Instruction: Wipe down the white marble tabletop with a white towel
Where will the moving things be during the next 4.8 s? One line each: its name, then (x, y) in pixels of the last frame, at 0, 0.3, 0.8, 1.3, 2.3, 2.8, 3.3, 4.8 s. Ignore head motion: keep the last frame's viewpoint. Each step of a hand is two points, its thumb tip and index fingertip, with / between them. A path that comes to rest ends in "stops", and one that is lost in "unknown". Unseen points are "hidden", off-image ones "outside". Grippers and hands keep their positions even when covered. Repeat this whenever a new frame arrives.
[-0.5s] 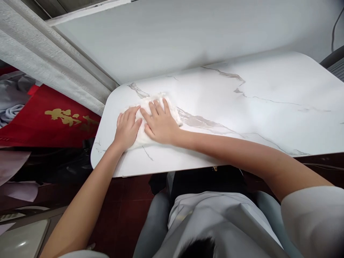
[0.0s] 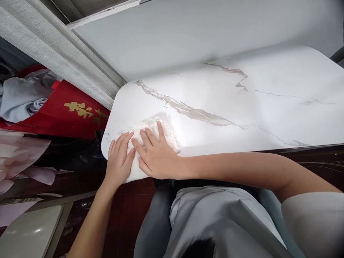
white towel: (144, 146) (132, 141) (130, 112) (134, 93) (144, 98) (162, 135) (166, 133) (165, 84)
left hand: (132, 148)/(134, 134) (119, 140)/(121, 129) (120, 108)/(122, 99) (125, 90)/(125, 83) (137, 95)/(136, 87) (152, 132)/(152, 119) (156, 128)/(157, 116) (161, 79)/(158, 73)
right hand: (138, 158)/(135, 138) (124, 151)/(122, 133) (125, 111)/(123, 104) (129, 86)/(130, 88) (142, 95)/(139, 88) (162, 139)/(157, 123) (161, 132)/(157, 117) (163, 74)/(164, 74)

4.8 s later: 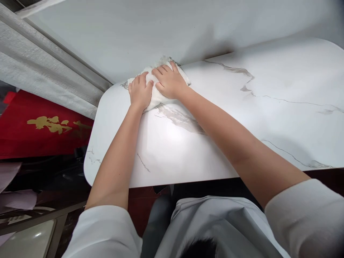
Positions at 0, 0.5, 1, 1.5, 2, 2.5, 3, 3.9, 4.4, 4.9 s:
white towel: (157, 86) (179, 130) (202, 153) (194, 93) (191, 74) (194, 79) (222, 128) (230, 91) (224, 67) (225, 71)
left hand: (151, 81)/(148, 73) (170, 127)/(168, 111) (194, 150)/(191, 130) (189, 90)/(189, 80) (185, 68)/(186, 60) (188, 75)/(189, 65) (213, 122)/(210, 106) (228, 86)/(228, 73) (232, 53)/(226, 47) (224, 63)/(222, 51)
right hand: (153, 77)/(155, 74) (178, 130)/(172, 115) (201, 157)/(191, 136) (195, 92)/(189, 82) (193, 68)/(187, 59) (198, 74)/(190, 67) (223, 127)/(214, 108) (236, 86)/(227, 75) (230, 58)/(224, 50) (235, 64)/(227, 54)

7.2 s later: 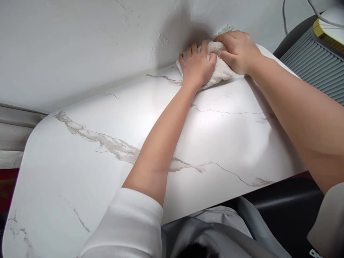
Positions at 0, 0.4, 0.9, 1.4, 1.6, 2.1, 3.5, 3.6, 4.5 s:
white towel: (215, 64) (221, 68) (257, 122) (291, 157) (295, 152) (281, 118) (230, 67) (232, 75) (238, 164)
left hand: (211, 52)/(208, 44) (217, 62)/(213, 50) (257, 116)/(244, 95) (302, 158)/(281, 128) (316, 155)/(292, 124) (300, 112)/(281, 91) (230, 59)/(224, 50) (230, 66)/(224, 57) (238, 166)/(227, 138)
right hand: (217, 52)/(210, 43) (224, 59)/(218, 50) (266, 118)/(254, 99) (308, 153)/(290, 134) (320, 144)/(298, 128) (301, 103)/(282, 92) (237, 58)/(232, 51) (237, 66)/(233, 58) (244, 154)/(237, 131)

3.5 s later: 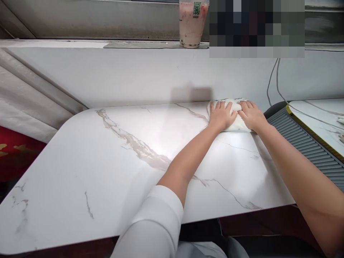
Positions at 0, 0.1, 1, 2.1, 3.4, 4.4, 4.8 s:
white towel: (234, 116) (235, 121) (235, 189) (204, 113) (202, 175) (178, 127) (176, 115)
left hand: (234, 112)/(231, 105) (234, 116)/(231, 109) (236, 188)/(228, 164) (205, 104)/(203, 101) (196, 164)/(196, 148) (170, 121)/(176, 115) (172, 108)/(176, 103)
right hand: (239, 112)/(236, 107) (239, 117)/(236, 111) (241, 180)/(236, 161) (208, 101)/(206, 101) (204, 168)/(200, 150) (178, 121)/(178, 116) (170, 104)/(174, 104)

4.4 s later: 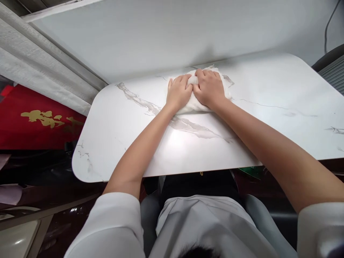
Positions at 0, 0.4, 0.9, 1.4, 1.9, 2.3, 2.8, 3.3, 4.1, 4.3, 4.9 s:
white towel: (196, 92) (193, 79) (192, 79) (195, 110) (196, 152) (181, 128) (167, 91) (165, 82) (168, 114) (167, 133) (156, 130)
left hand: (188, 85)/(194, 78) (188, 69)/(193, 64) (187, 71)/(192, 63) (185, 103)/(190, 93) (185, 145)/(187, 129) (168, 122)/(174, 110) (159, 86)/(163, 80) (157, 75)/(160, 69) (158, 106)/(161, 96) (156, 128)/(161, 115) (146, 125)/(150, 113)
right hand: (196, 83)/(195, 79) (186, 64)/(189, 67) (191, 69)/(192, 68) (194, 102)/(191, 92) (192, 148)/(188, 128) (176, 122)/(173, 112) (167, 84)/(167, 82) (164, 73)/(164, 74) (166, 107)/(165, 99) (165, 131)/(165, 114) (152, 125)/(148, 114)

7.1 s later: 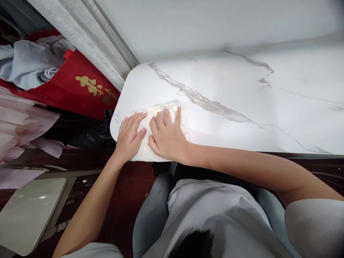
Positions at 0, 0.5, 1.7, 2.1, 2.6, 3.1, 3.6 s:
white towel: (152, 133) (143, 103) (143, 76) (136, 101) (147, 130) (157, 98) (165, 72)
left hand: (144, 128)/(149, 115) (136, 95)/(140, 87) (135, 70)/(136, 63) (127, 97)/(128, 87) (136, 126)/(138, 113) (149, 91)/(155, 89) (157, 64)/(158, 60)
right hand: (150, 135)/(153, 119) (143, 96)/(145, 90) (139, 69)/(145, 63) (137, 96)/(140, 89) (149, 128)/(150, 114) (152, 90)/(152, 85) (163, 55)/(166, 72)

